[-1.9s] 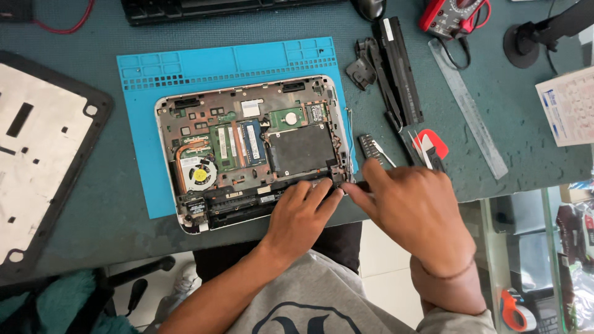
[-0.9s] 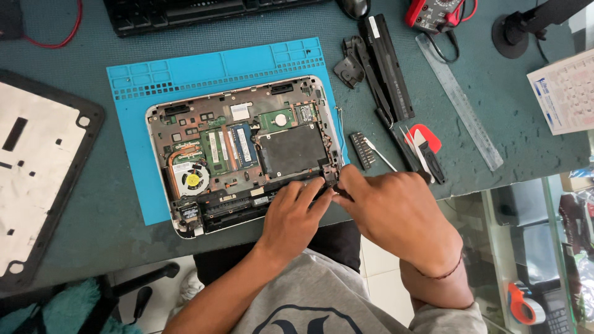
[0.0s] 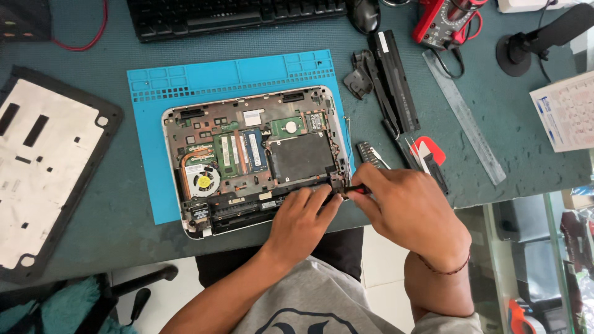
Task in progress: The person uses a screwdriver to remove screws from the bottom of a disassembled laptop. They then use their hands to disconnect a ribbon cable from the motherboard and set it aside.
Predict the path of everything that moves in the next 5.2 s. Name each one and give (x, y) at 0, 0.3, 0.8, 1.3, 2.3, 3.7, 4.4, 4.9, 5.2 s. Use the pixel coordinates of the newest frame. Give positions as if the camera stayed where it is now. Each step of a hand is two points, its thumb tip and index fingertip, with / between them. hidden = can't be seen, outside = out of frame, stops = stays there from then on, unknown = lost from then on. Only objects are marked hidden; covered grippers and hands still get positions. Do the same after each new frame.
black and red screwdriver: (358, 189) (360, 189) (298, 167) (237, 151) (202, 190) (212, 220) (209, 224) stops
left hand: (328, 204)/(337, 196) (326, 209)/(335, 198) (200, 166)/(204, 174) (141, 87)/(138, 88) (147, 185)/(157, 181) (133, 242)/(142, 255) (135, 242)/(146, 252) (142, 242)/(146, 250) (141, 242)/(149, 251)
right hand: (353, 196)/(365, 185) (351, 196)/(365, 185) (304, 168)/(307, 160) (240, 152)/(242, 146) (210, 194)/(215, 186) (218, 220)/(226, 210) (214, 220)/(221, 215) (213, 218)/(220, 214) (208, 215)/(211, 213)

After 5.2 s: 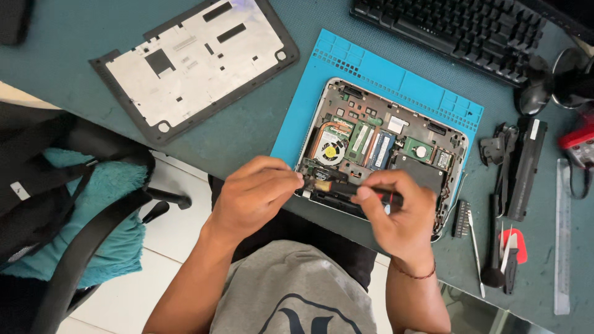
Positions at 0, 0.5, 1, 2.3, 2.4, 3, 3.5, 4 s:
black and red screwdriver: (355, 190) (371, 201) (342, 193) (343, 188) (342, 188) (345, 186) stops
left hand: (296, 173)/(304, 185) (310, 194)/(300, 176) (298, 189)/(295, 186) (306, 192)/(305, 192) stops
right hand: (359, 186)/(363, 185) (371, 195)/(389, 196) (336, 186)/(348, 187) (337, 183)/(350, 183) (336, 183)/(348, 183) (345, 181)/(355, 182) (347, 177)/(357, 178) (350, 181)/(358, 181)

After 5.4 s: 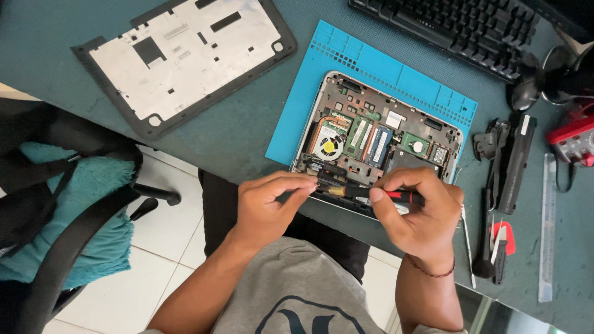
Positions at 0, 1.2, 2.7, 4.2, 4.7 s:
black and red screwdriver: (368, 194) (374, 206) (370, 191) (328, 187) (328, 180)
left hand: (312, 185)/(314, 186) (322, 201)/(318, 178) (324, 212)/(313, 167) (303, 187)/(305, 180) (302, 187)/(305, 180)
right hand: (376, 187)/(392, 193) (380, 200)/(396, 207) (372, 181)/(396, 174) (312, 191)/(352, 198) (319, 191)/(331, 154)

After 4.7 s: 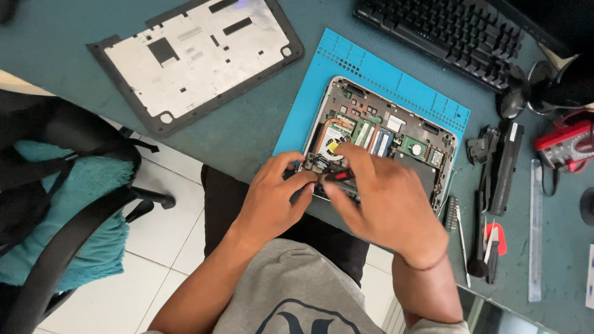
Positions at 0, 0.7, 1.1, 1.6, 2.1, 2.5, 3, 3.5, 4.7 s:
black and red screwdriver: (338, 175) (335, 186) (330, 187) (337, 178) (337, 178) (337, 178) (339, 182) (335, 185) (329, 188)
right hand: (329, 185)/(341, 151) (336, 191)/(336, 182) (330, 191)/(337, 190) (330, 185)/(361, 188) (316, 177)/(357, 184) (324, 182)/(358, 177) (327, 192)/(349, 170) (327, 190)/(356, 186) (335, 200)/(335, 185)

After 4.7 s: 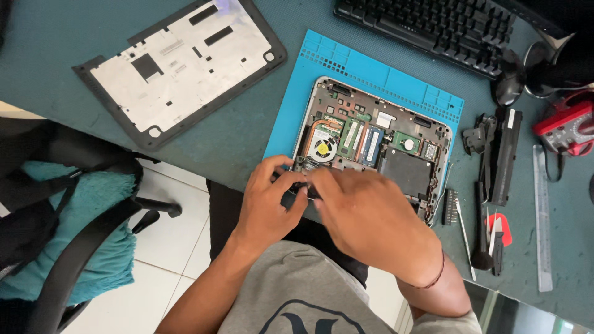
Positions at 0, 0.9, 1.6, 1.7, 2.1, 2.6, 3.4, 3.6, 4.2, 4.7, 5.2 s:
black and red screwdriver: (314, 190) hidden (441, 189) (449, 197) (465, 200) (466, 187) (474, 183) (479, 177) (355, 146) (457, 182) (452, 181)
left hand: (300, 187)/(305, 178) (304, 189)/(306, 180) (308, 184)/(303, 179) (312, 183)/(302, 172) (315, 181)/(311, 176) (302, 182)/(288, 162) (306, 177)/(319, 162) (306, 176)/(321, 162) (309, 176)/(320, 161) (313, 174)/(322, 163) (312, 175)/(321, 166)
right hand: (320, 202)/(320, 187) (321, 193)/(334, 185) (457, 197)/(465, 198) (456, 201)/(469, 207) (467, 213)/(468, 203) (462, 196)/(472, 192) (473, 192)/(476, 179) (481, 188)/(484, 177) (360, 155)/(353, 143) (449, 188)/(458, 186) (414, 176)/(413, 178)

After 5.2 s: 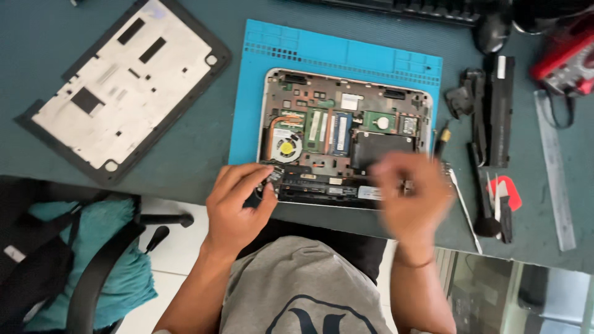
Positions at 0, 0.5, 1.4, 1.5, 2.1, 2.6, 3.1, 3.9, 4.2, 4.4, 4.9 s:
left hand: (267, 181)/(273, 170) (263, 182)/(269, 169) (264, 174)/(270, 164) (269, 177)/(272, 164) (266, 176)/(265, 166) (264, 177)/(262, 171) (265, 172)/(260, 177) (268, 173)/(265, 171) (267, 172)/(266, 169) (265, 164)/(263, 177) (274, 175)/(271, 178)
right hand: (380, 161)/(378, 163) (275, 180)/(272, 180) (279, 170)/(280, 164) (282, 170)/(279, 170) (281, 169)/(272, 165) (279, 166)/(274, 163) (282, 163)/(276, 161) (278, 170)/(275, 170) (275, 170)/(272, 167) (278, 170)/(278, 172) (298, 174)/(290, 167)

